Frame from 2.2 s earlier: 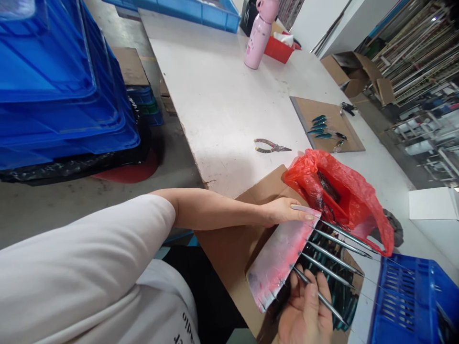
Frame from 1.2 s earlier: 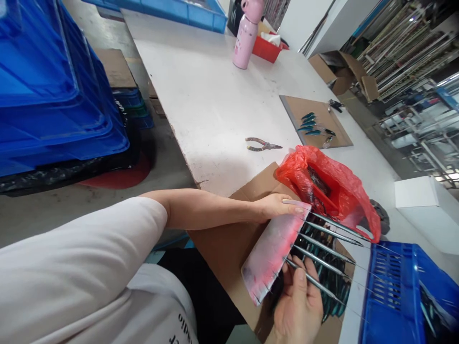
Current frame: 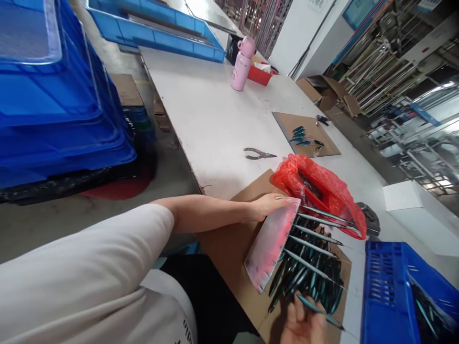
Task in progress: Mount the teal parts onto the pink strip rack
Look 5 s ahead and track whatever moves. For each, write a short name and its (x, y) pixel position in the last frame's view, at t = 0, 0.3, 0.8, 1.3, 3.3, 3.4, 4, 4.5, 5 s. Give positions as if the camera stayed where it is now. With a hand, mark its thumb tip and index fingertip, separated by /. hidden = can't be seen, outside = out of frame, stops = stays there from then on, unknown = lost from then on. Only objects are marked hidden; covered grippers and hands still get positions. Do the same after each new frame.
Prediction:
slender teal part: (319, 312) (301, 286) (300, 285) (305, 288) (303, 275) stops
slender teal part: hidden hidden hidden hidden hidden (311, 309) (296, 293) (296, 294) (299, 291)
right hand: (313, 306)/(311, 297) (296, 281)/(301, 276) stops

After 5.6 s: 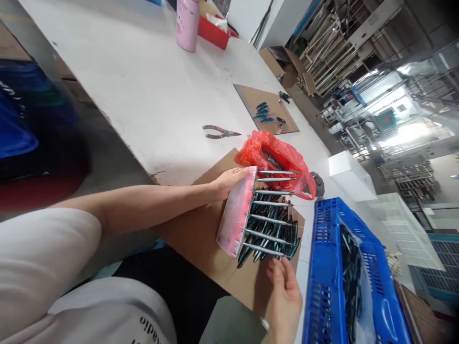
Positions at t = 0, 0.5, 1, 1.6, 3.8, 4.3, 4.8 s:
pink strip rack: (237, 211) (238, 213) (240, 214) (241, 213) (290, 256) outside hidden
slender teal part: (269, 220) (270, 220) (269, 221) (268, 222) (341, 262) outside hidden
slender teal part: (267, 237) (267, 237) (267, 237) (267, 238) (353, 295) outside hidden
slender teal part: (263, 249) (264, 249) (263, 250) (264, 250) (360, 315) outside hidden
slender teal part: hidden (298, 252) (278, 281) (263, 266) (367, 342) outside hidden
left hand: (252, 169)/(253, 176) (252, 171)/(255, 175) (253, 171)/(256, 174) (253, 171)/(255, 176) (289, 221)/(288, 211) (335, 339)/(321, 313) unknown
right hand: (279, 266)/(283, 257) (298, 261)/(297, 258) (276, 282)/(280, 273) (258, 264)/(262, 256) (309, 307)/(312, 286) outside unknown

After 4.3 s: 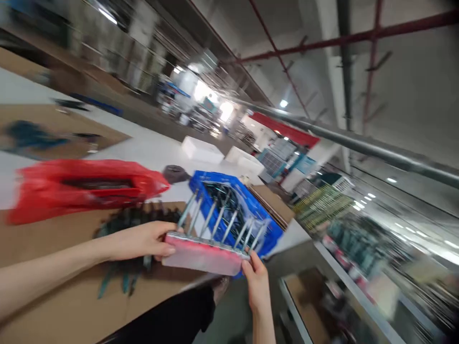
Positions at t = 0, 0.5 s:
pink strip rack: (204, 257) (297, 303)
slender teal part: (229, 226) (322, 272)
slender teal part: (241, 234) (338, 284)
slender teal part: (248, 236) (347, 288)
slender teal part: (257, 238) (358, 296)
left hand: (179, 248)/(182, 245) (279, 294)/(271, 288)
right hand: (246, 261)/(247, 248) (342, 317)/(336, 293)

